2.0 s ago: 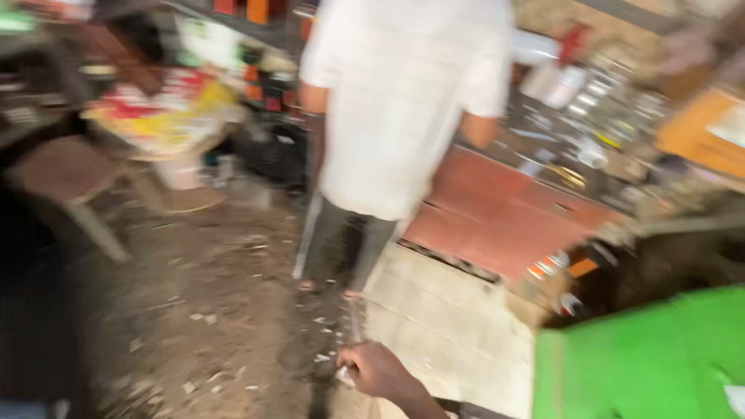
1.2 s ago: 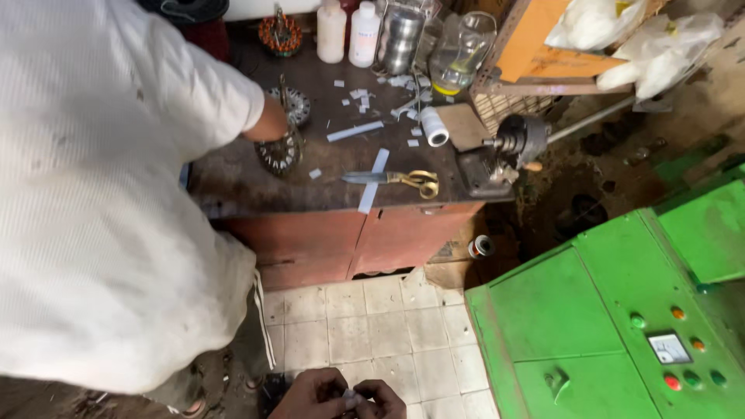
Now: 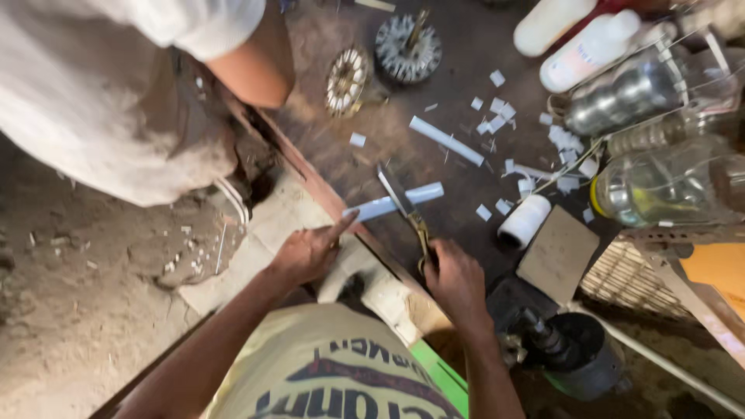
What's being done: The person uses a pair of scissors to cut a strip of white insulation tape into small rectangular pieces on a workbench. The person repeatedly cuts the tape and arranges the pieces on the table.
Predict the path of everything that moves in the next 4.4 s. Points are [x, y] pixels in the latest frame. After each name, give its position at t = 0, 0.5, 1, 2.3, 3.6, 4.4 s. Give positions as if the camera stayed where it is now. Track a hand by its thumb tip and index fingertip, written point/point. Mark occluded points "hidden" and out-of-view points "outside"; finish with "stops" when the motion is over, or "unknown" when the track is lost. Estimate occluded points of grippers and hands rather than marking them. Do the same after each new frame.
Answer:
brass-handled scissors: [413, 218] [391, 264] [388, 264] [391, 286] [398, 272] [397, 277]
white insulation tape strip: [393, 203] [379, 204] [376, 200] [383, 205] [376, 207] [376, 207]
left hand: [336, 246]/[347, 214] [348, 227]/[350, 220] [347, 228]/[347, 223] [349, 227]/[347, 222] [344, 228]/[342, 223] [356, 229]/[353, 226]
right hand: [426, 261]/[430, 246] [401, 300]/[409, 318] [397, 301]/[402, 314] [417, 322]/[411, 338] [406, 301]/[413, 314] [409, 304]/[417, 320]

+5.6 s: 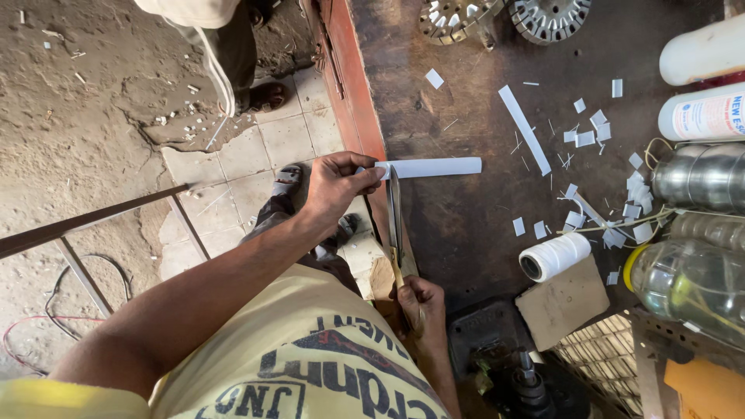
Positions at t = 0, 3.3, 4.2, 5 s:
brass-handled scissors: [397, 254] hidden [412, 223] [410, 223]
white insulation tape strip: [428, 168] [430, 131] [432, 144] [429, 145]
left hand: [379, 171]/[379, 169] [343, 182]/[346, 182] [389, 157]/[385, 144] [386, 151]/[387, 146]

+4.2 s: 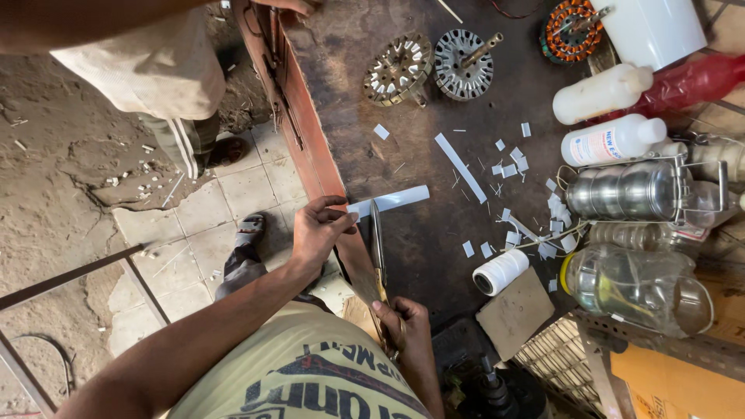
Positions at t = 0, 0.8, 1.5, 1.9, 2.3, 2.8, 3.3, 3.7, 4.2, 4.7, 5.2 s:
brass-handled scissors: [380, 275] [378, 275] [371, 279] [365, 276] [365, 278] [394, 268] [378, 272] [380, 271] [381, 270] [379, 273] [382, 285]
bunch of small white tape pieces: hidden hidden hidden hidden hidden [362, 220] [319, 219] [332, 221] [333, 214] stops
left hand: [352, 216]/[347, 204] [349, 210]/[349, 206] [350, 211]/[349, 209] [349, 212]/[349, 211] [352, 212]/[349, 211] [359, 218]/[375, 193] [324, 224]/[329, 220] [334, 222]/[339, 219] [349, 213]/[346, 203] [351, 213]/[349, 207] [352, 207]/[350, 206]
right hand: [375, 301]/[386, 325] [378, 304]/[382, 325] [378, 305]/[372, 322] [360, 308]/[370, 327] [356, 308]/[367, 326] [385, 295]/[388, 309] [376, 301]/[387, 323] [377, 300]/[387, 321] [380, 299]/[388, 321] [377, 301]/[383, 320] [390, 314]/[384, 332]

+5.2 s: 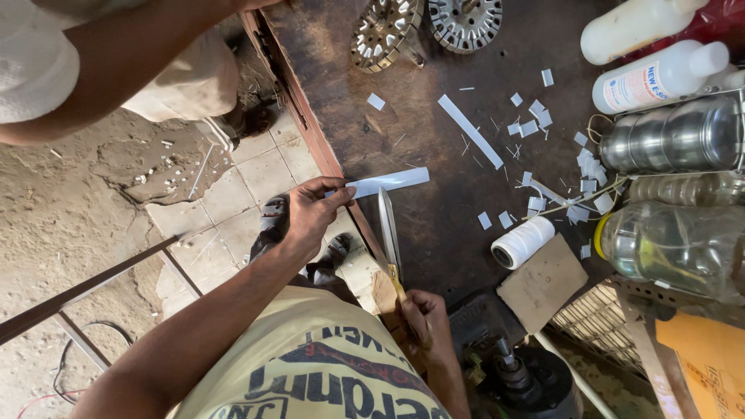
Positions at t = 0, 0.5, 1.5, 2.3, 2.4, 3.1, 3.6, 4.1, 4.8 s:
brass-handled scissors: [393, 268] [378, 262] [401, 245] [385, 256] [384, 257] [384, 259] [380, 268] [374, 262] [400, 250]
bunch of small white tape pieces: [332, 193] [336, 194] [351, 185] [341, 200] [339, 196] [331, 194] [331, 193] [335, 197] [356, 190]
left hand: [351, 189]/[349, 187] [354, 191]/[352, 189] [368, 191]/[370, 183] [353, 200]/[350, 193] [352, 198]/[349, 189] [347, 192]/[347, 186] [349, 191]/[349, 186] [351, 196]/[350, 190] [367, 193]/[366, 187]
right hand: [403, 298]/[398, 316] [386, 293]/[389, 314] [398, 277]/[402, 297] [387, 284]/[395, 305] [387, 286]/[394, 305] [391, 286]/[396, 309] [392, 296]/[391, 319] [367, 296]/[378, 312] [394, 282]/[400, 302]

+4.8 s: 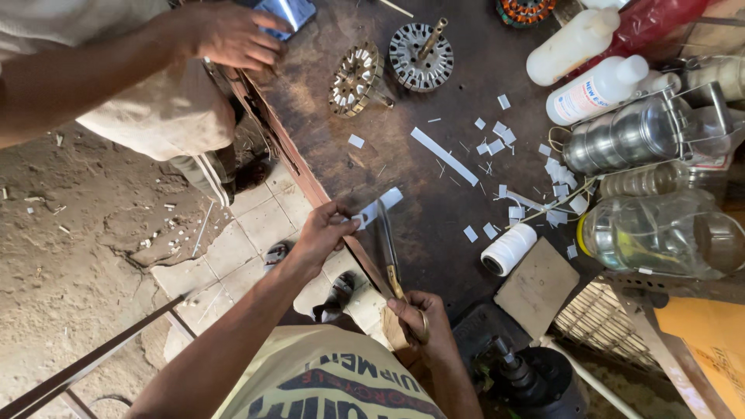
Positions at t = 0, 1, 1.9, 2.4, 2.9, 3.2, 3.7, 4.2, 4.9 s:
brass-handled scissors: [392, 270] [380, 278] [381, 280] [380, 280] [380, 284] [387, 298] [378, 296] stops
white insulation tape strip: [377, 207] [365, 218] [365, 219] [365, 221] [366, 220] [366, 220] [378, 223] stops
bunch of small white tape pieces: [346, 221] [334, 234] [328, 235] [324, 235] [324, 236] [322, 235] [331, 235] stops
left hand: [356, 223]/[355, 218] [342, 235]/[339, 229] [334, 235]/[334, 230] [337, 234]/[337, 226] [341, 233]/[339, 227] [339, 232]/[339, 224] [348, 233]/[348, 228] stops
right hand: [391, 300]/[399, 319] [385, 304]/[395, 322] [384, 306]/[392, 325] [383, 308]/[389, 326] [385, 310]/[392, 327] [401, 323]/[399, 345] [387, 322]/[386, 343] [378, 321]/[384, 341] [372, 331]/[379, 339]

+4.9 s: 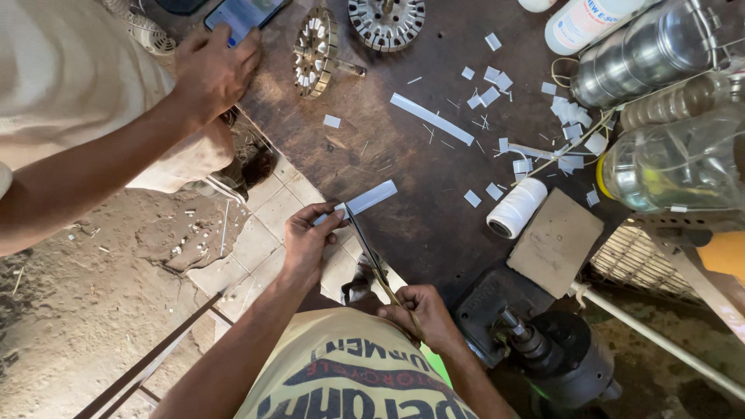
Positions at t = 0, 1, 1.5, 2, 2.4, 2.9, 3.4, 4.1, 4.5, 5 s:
brass-handled scissors: [378, 272] [376, 268] [369, 277] [370, 274] [367, 273] [377, 297] [369, 280] [410, 248] [429, 211] [429, 211]
white insulation tape strip: [369, 199] [369, 199] [351, 213] [351, 215] [350, 214] [351, 207] [360, 205] [366, 194] [366, 194] [412, 219]
bunch of small white tape pieces: [325, 218] [338, 228] [314, 233] [316, 227] [314, 229] [314, 226] [319, 225] [325, 218] [318, 216] [360, 199]
left hand: [340, 213]/[340, 208] [353, 227]/[360, 208] [319, 233]/[322, 228] [331, 226]/[330, 215] [332, 226]/[331, 217] [332, 220]/[332, 213] [339, 218]/[337, 215] [324, 216]/[326, 209] [321, 210]/[320, 210] [367, 199]/[369, 195]
right hand: [381, 310]/[390, 316] [399, 292]/[402, 309] [392, 298]/[402, 316] [394, 296]/[404, 315] [394, 296]/[405, 315] [409, 317]/[414, 337] [384, 306]/[393, 320] [408, 279]/[420, 279] [346, 238]/[357, 212] [413, 205]/[424, 184]

